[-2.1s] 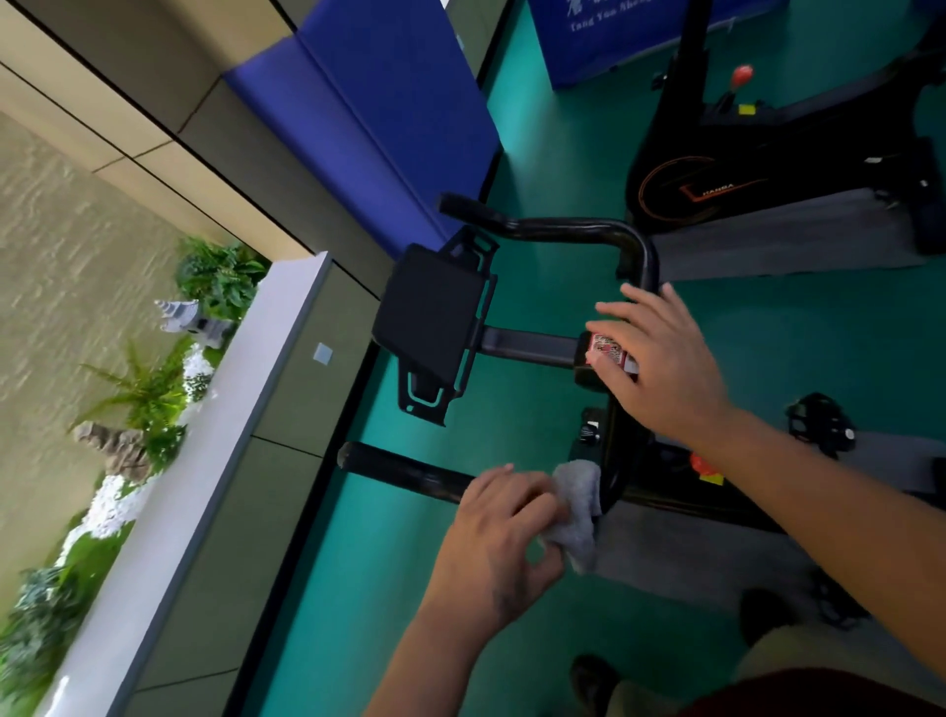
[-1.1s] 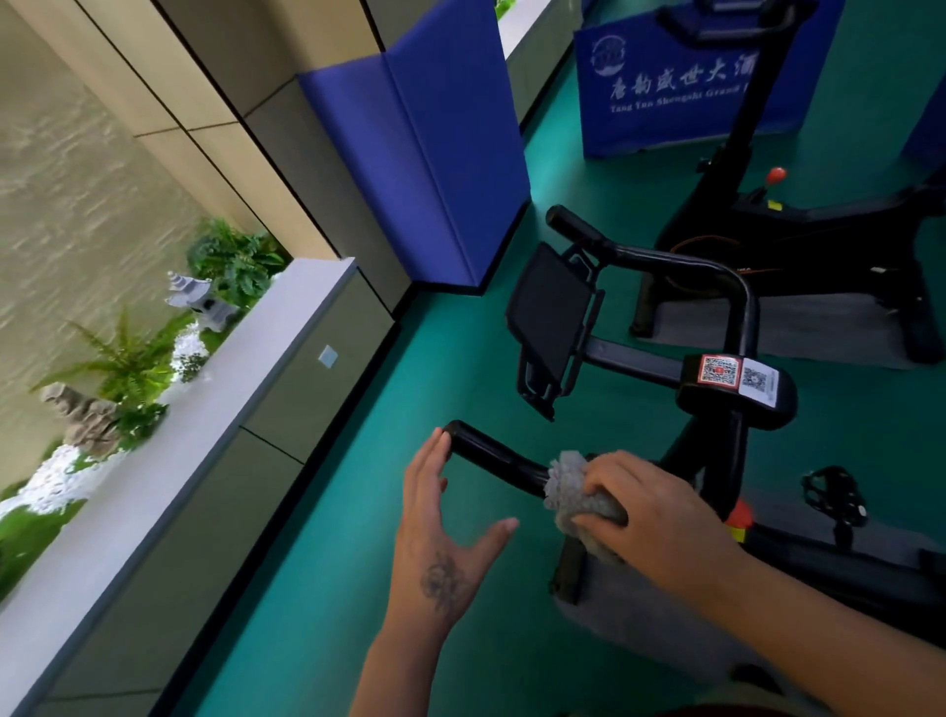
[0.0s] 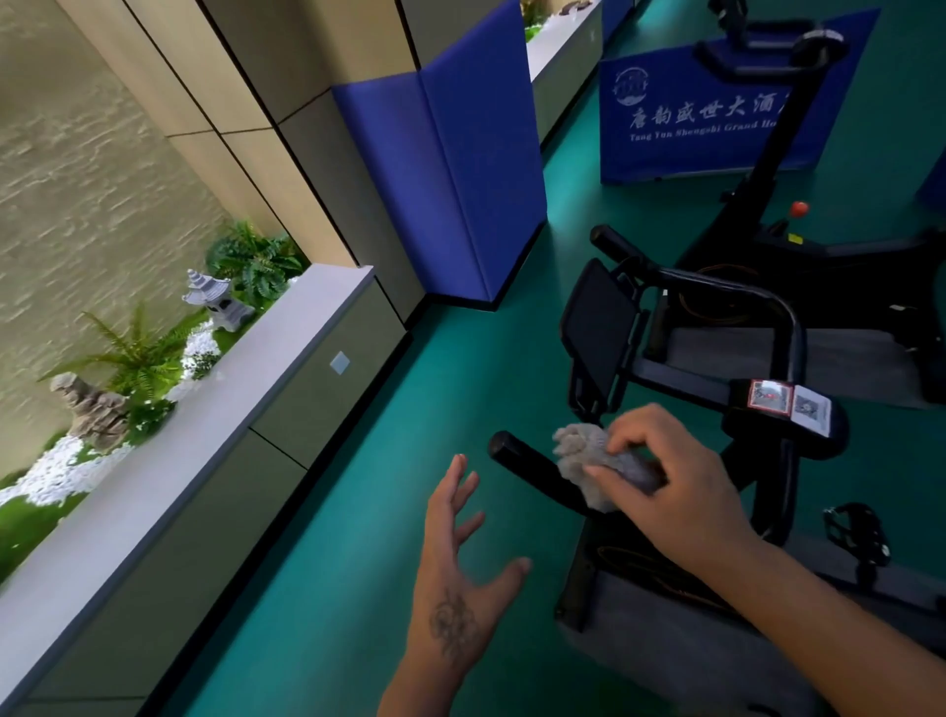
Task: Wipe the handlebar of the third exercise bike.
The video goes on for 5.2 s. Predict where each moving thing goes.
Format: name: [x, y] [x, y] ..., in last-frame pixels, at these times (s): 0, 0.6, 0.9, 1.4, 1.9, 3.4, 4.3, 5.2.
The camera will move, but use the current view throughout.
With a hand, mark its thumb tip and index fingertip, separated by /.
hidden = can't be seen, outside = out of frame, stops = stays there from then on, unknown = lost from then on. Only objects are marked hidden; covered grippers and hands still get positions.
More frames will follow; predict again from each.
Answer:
gray cleaning cloth: [591, 460] [544, 445] [547, 451] [558, 460] [627, 489] [708, 528] [766, 468] [801, 437]
left hand: [522, 563]/[462, 463] [577, 527]/[493, 438] [581, 526]/[490, 437] [592, 526]/[492, 439] [595, 528]/[491, 441] [666, 559]/[535, 483] [782, 477]/[732, 443] [784, 444]/[786, 444]
right hand: [593, 469]/[617, 453] [558, 462]/[534, 428] [568, 463]/[544, 443] [582, 469]/[553, 450] [643, 503]/[633, 497] [713, 507]/[700, 523] [766, 476]/[754, 453] [790, 389]/[746, 383]

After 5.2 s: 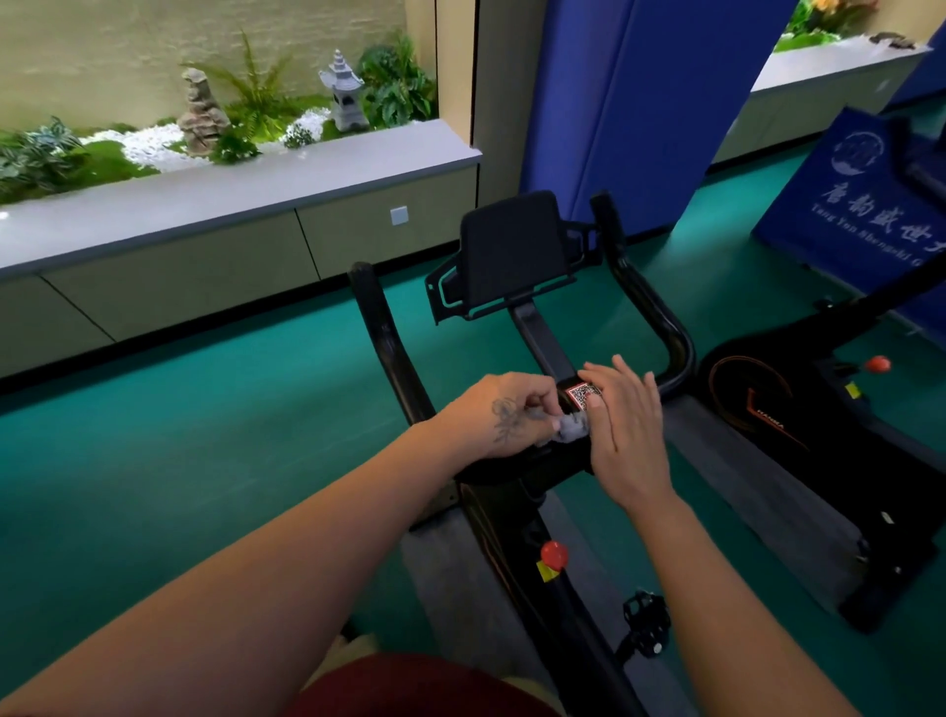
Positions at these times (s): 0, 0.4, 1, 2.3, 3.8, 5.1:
gray cleaning cloth: [569, 427] [556, 436] [543, 464] [554, 502] [538, 486] [454, 489]
left hand: [554, 424]/[554, 423] [529, 436]/[535, 432] [535, 453]/[538, 449] [544, 503]/[534, 488] [543, 508]/[502, 500] [457, 502]/[435, 499]
right hand: [604, 398]/[586, 377] [603, 404]/[588, 378] [603, 406]/[587, 377] [561, 524]/[579, 513] [548, 383]/[566, 370] [545, 395]/[561, 373]

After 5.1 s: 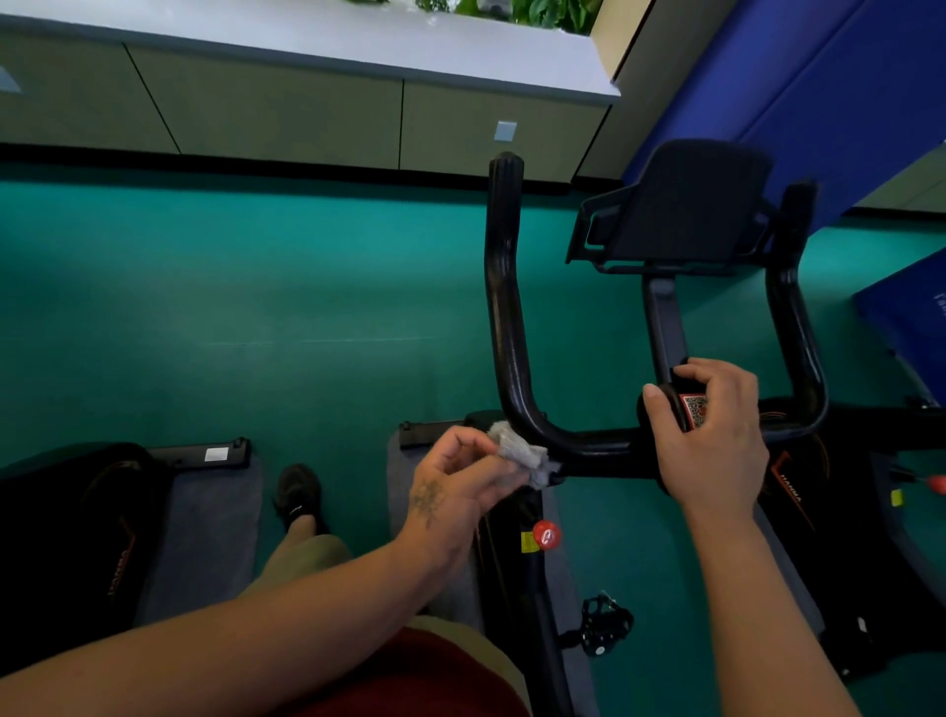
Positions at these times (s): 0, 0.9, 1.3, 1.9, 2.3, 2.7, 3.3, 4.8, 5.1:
gray cleaning cloth: [522, 452] [484, 357] [481, 297] [479, 229] [479, 243] [480, 177] [585, 134] [198, 492] outside
left hand: [520, 467]/[496, 453] [493, 397]/[468, 381] [479, 321]/[461, 306] [480, 256]/[459, 240] [474, 269]/[457, 254] [477, 223]/[456, 205] [542, 165]/[539, 150] outside/[1, 443] outside
right hand: [653, 390]/[682, 374] [653, 397]/[680, 376] [654, 398]/[678, 376] [653, 399]/[677, 377] [653, 399]/[678, 378] [652, 399]/[676, 380] [652, 398]/[675, 380] [182, 516]/[229, 453] outside

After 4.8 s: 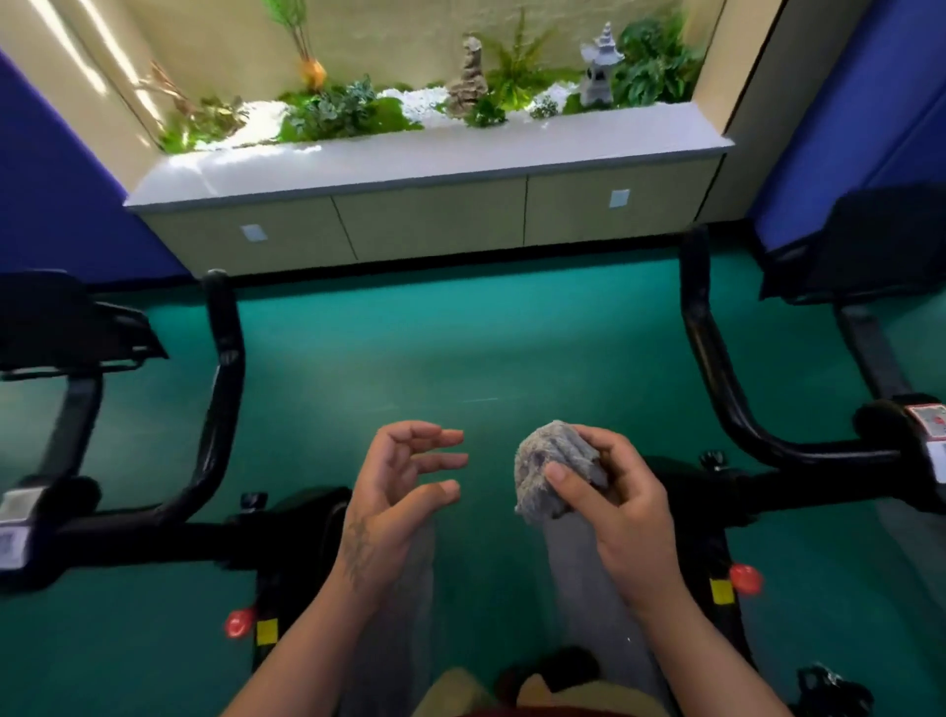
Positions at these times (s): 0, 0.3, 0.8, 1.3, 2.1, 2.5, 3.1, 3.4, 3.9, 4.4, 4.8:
gray cleaning cloth: [553, 467] [375, 504] [289, 376] [219, 263] [208, 307] [214, 306] [212, 291] [211, 303] [217, 339] [217, 344] [203, 332]
left hand: [452, 486]/[429, 440] [286, 583]/[265, 533] [190, 538]/[142, 530] [181, 528]/[96, 536] [118, 529]/[3, 524] [119, 537]/[31, 516] [113, 534]/outside [128, 539]/outside [132, 537]/[1, 527] [128, 538]/[0, 528] [123, 537]/outside
right hand: [552, 479]/[563, 444] [372, 515]/[383, 477] [280, 372]/[289, 353] [215, 267]/[210, 239] [203, 323]/[195, 294] [211, 323]/[200, 296] [204, 305]/[199, 276] [206, 313]/[196, 293] [216, 350]/[197, 331] [212, 366]/[192, 338] [208, 341]/[164, 316]

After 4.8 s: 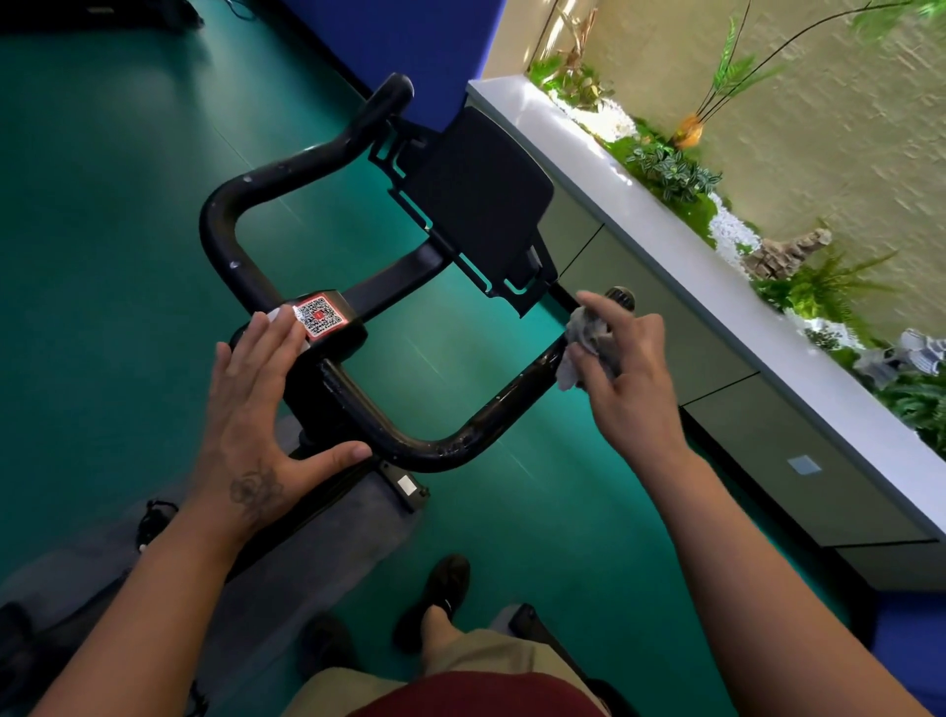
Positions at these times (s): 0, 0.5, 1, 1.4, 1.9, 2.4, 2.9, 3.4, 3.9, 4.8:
gray cleaning cloth: [587, 342] [597, 342] [610, 317] [554, 365] [524, 382] [505, 407] [511, 417] [509, 421] [486, 442] [430, 451]
right hand: [576, 349]/[578, 300] [581, 344]/[587, 313] [596, 329]/[603, 287] [552, 378]/[543, 341] [519, 390]/[502, 366] [499, 400]/[485, 392] [500, 417]/[488, 395] [498, 441]/[487, 398] [478, 472]/[461, 427] [408, 478]/[411, 430]

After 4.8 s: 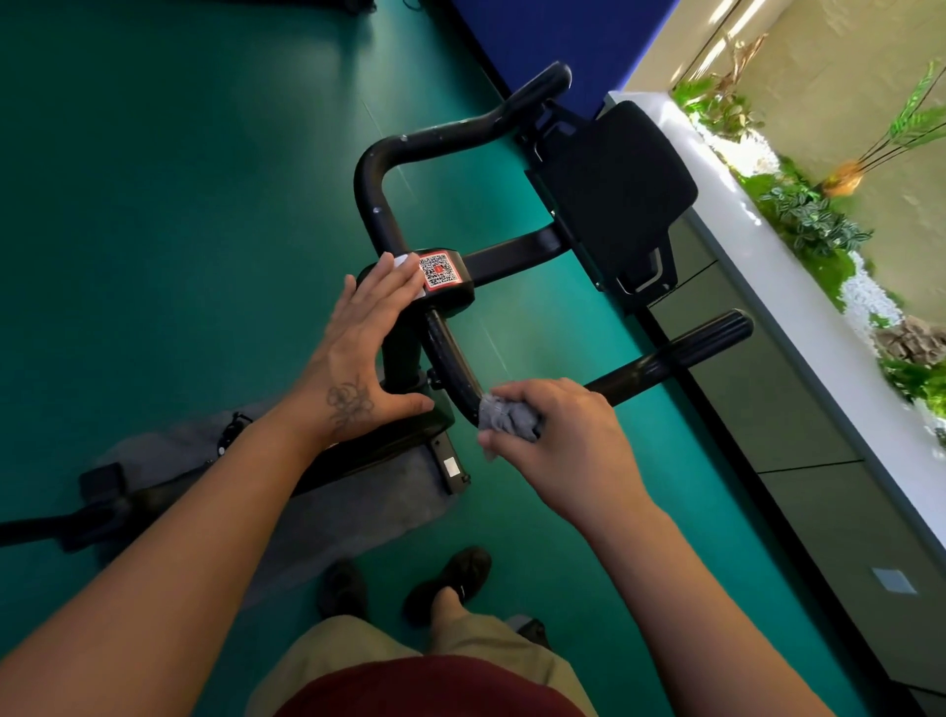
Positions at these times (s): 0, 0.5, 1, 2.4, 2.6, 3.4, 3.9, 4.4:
gray cleaning cloth: [508, 418] [528, 425] [483, 415] [488, 396] [507, 400] [478, 394] [470, 381] [482, 375]
left hand: [440, 396]/[410, 268] [442, 401]/[413, 271] [467, 439]/[454, 394] [490, 407]/[481, 372] [503, 401]/[496, 395] [482, 383]/[467, 377] [480, 381]/[459, 368] [500, 374]/[476, 364]
right hand: [482, 436]/[495, 395] [507, 450]/[514, 408] [489, 378]/[492, 401] [679, 290]/[667, 299] [690, 286]/[672, 296] [691, 279]/[677, 287] [700, 278]/[682, 287] [677, 308]/[684, 297]

